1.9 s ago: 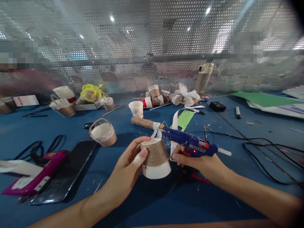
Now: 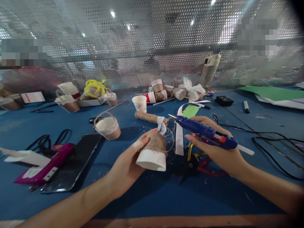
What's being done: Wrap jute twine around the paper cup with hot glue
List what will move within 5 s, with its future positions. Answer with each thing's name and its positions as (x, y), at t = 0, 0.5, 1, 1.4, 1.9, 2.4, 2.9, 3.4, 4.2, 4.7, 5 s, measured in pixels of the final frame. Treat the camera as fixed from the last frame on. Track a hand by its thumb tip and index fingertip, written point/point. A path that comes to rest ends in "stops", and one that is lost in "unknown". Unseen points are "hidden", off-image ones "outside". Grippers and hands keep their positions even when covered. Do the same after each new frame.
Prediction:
twine-wrapped paper cup: (153, 152) (148, 150) (149, 148) (149, 148) (149, 148) (150, 150) (151, 150) (150, 150) (151, 150) (148, 149) (148, 149)
blue hot glue gun: (205, 132) (207, 162) (204, 162) (205, 163) (204, 165) (204, 168) (205, 168) (206, 168) (208, 169) (208, 167) (206, 166)
left hand: (149, 136)/(157, 131) (147, 135)/(152, 131) (146, 134)/(151, 130) (147, 135)/(149, 129) (146, 136)/(148, 128) (148, 137)/(150, 130) (149, 137)/(150, 130) (148, 135)/(151, 130) (148, 135)/(151, 129) (144, 134)/(152, 132) (143, 133)/(153, 134)
right hand: (188, 135)/(190, 132) (187, 166)/(194, 168) (190, 163)/(202, 167) (191, 163)/(203, 166) (192, 163)/(203, 167) (192, 166)/(202, 168) (192, 166)/(201, 168) (193, 167)/(203, 169) stops

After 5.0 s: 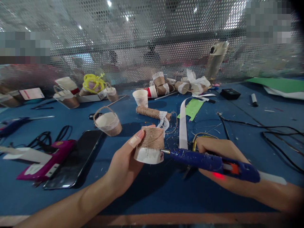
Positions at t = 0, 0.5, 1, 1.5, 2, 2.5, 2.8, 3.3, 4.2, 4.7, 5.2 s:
twine-wrapped paper cup: (150, 146) (149, 143) (150, 143) (169, 165) (158, 149) (156, 146) (158, 148) (159, 148) (166, 151) (168, 151) (170, 154)
blue hot glue gun: (214, 163) (212, 160) (215, 159) (203, 137) (216, 141) (220, 135) (217, 132) (216, 130) (212, 132) (210, 132) (209, 136)
left hand: (145, 129)/(155, 129) (141, 128)/(152, 126) (143, 128)/(154, 127) (168, 146)/(174, 142) (158, 134)/(160, 132) (154, 133)/(154, 128) (154, 135)/(155, 128) (155, 135)/(155, 129) (157, 139)/(159, 132) (160, 141)/(161, 132) (160, 144)/(162, 131)
right hand: (198, 162)/(212, 167) (198, 158)/(213, 165) (199, 158)/(214, 164) (184, 146)/(182, 137) (188, 158)/(190, 150) (189, 151)/(199, 148) (188, 144)/(201, 149) (188, 141)/(196, 147) (186, 144)/(194, 148) (185, 146)/(195, 146) (186, 152)/(191, 142)

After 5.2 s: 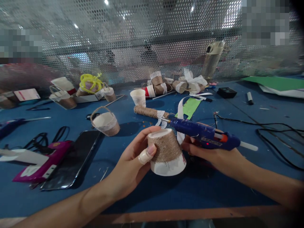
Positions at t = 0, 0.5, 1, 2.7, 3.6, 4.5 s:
twine-wrapped paper cup: (166, 152) (163, 148) (154, 150) (164, 167) (168, 211) (155, 145)
blue hot glue gun: (204, 134) (210, 130) (208, 135) (240, 126) (193, 129) (221, 151)
jute twine spool: (148, 112) (148, 112) (148, 112) (172, 107) (179, 104) (179, 104)
left hand: (156, 143)/(159, 130) (153, 134)/(157, 125) (154, 135)/(163, 132) (165, 151)/(172, 148) (168, 187)/(191, 179) (146, 132)/(143, 114)
right hand: (182, 150)/(188, 140) (182, 145)/(192, 143) (183, 144)/(188, 141) (200, 128)/(208, 124) (180, 139)/(184, 136) (196, 155)/(207, 160)

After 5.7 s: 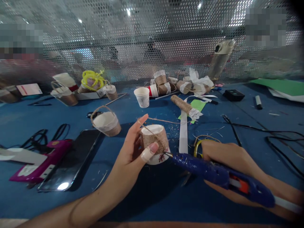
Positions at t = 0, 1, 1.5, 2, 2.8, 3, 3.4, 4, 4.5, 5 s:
twine-wrapped paper cup: (155, 144) (154, 146) (151, 149) (152, 149) (163, 165) (172, 181) (172, 176) (160, 155) (162, 153) (165, 154)
blue hot glue gun: (219, 175) (222, 173) (221, 175) (225, 166) (231, 151) (223, 155) (232, 157) (236, 146) (233, 144) (226, 144)
left hand: (156, 140)/(146, 118) (148, 133)/(149, 124) (145, 135)/(148, 126) (146, 134)/(154, 128) (165, 153)/(168, 138) (179, 169)/(179, 150) (177, 162)/(178, 149) (162, 140)/(161, 137) (158, 138)/(160, 135) (158, 140)/(161, 135)

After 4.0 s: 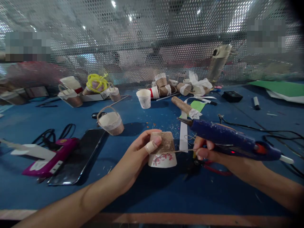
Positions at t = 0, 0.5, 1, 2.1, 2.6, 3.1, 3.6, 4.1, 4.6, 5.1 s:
twine-wrapped paper cup: (162, 150) (164, 148) (167, 149) (172, 150) (173, 150) (164, 146) (166, 154) (162, 151) (158, 145) (157, 146)
blue hot glue gun: (230, 140) (229, 138) (222, 139) (212, 137) (210, 139) (213, 140) (224, 134) (236, 135) (227, 166) (222, 169)
left hand: (163, 136)/(162, 134) (160, 134)/(161, 132) (160, 135)/(163, 132) (161, 141)/(163, 132) (163, 140)/(167, 130) (160, 135)/(164, 130) (163, 136)/(174, 139) (159, 131)/(173, 138) (153, 129)/(162, 131) (155, 132)/(156, 130)
right hand: (195, 155)/(207, 152) (195, 152)/(204, 153) (192, 150)/(203, 151) (188, 149)/(196, 148) (190, 147)/(197, 148) (187, 147)/(189, 144) (197, 135)/(201, 133) (202, 135)/(212, 138) (205, 162)/(215, 163) (204, 161)/(215, 164)

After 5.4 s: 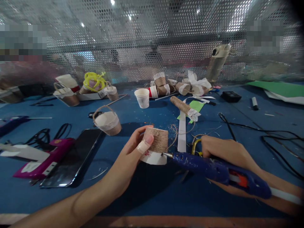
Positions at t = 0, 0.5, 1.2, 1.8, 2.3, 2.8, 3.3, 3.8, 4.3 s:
twine-wrapped paper cup: (155, 146) (155, 147) (154, 146) (155, 147) (151, 146) (152, 148) (157, 152) (164, 157) (161, 152)
blue hot glue gun: (219, 172) (219, 172) (218, 171) (220, 174) (217, 169) (218, 174) (226, 148) (205, 145) (214, 145)
left hand: (151, 133)/(152, 128) (155, 135)/(153, 129) (150, 132)/(157, 129) (149, 132)/(157, 129) (146, 130)/(156, 129) (144, 130)/(154, 128) (152, 132)/(159, 132) (162, 141)/(165, 137) (162, 139)/(160, 135)
right hand: (206, 164)/(215, 166) (205, 165)/(214, 167) (209, 171)/(214, 166) (207, 166)/(215, 167) (205, 165)/(215, 166) (205, 162)/(213, 167) (198, 148)/(208, 151) (187, 151)/(189, 145) (189, 161)/(194, 156)

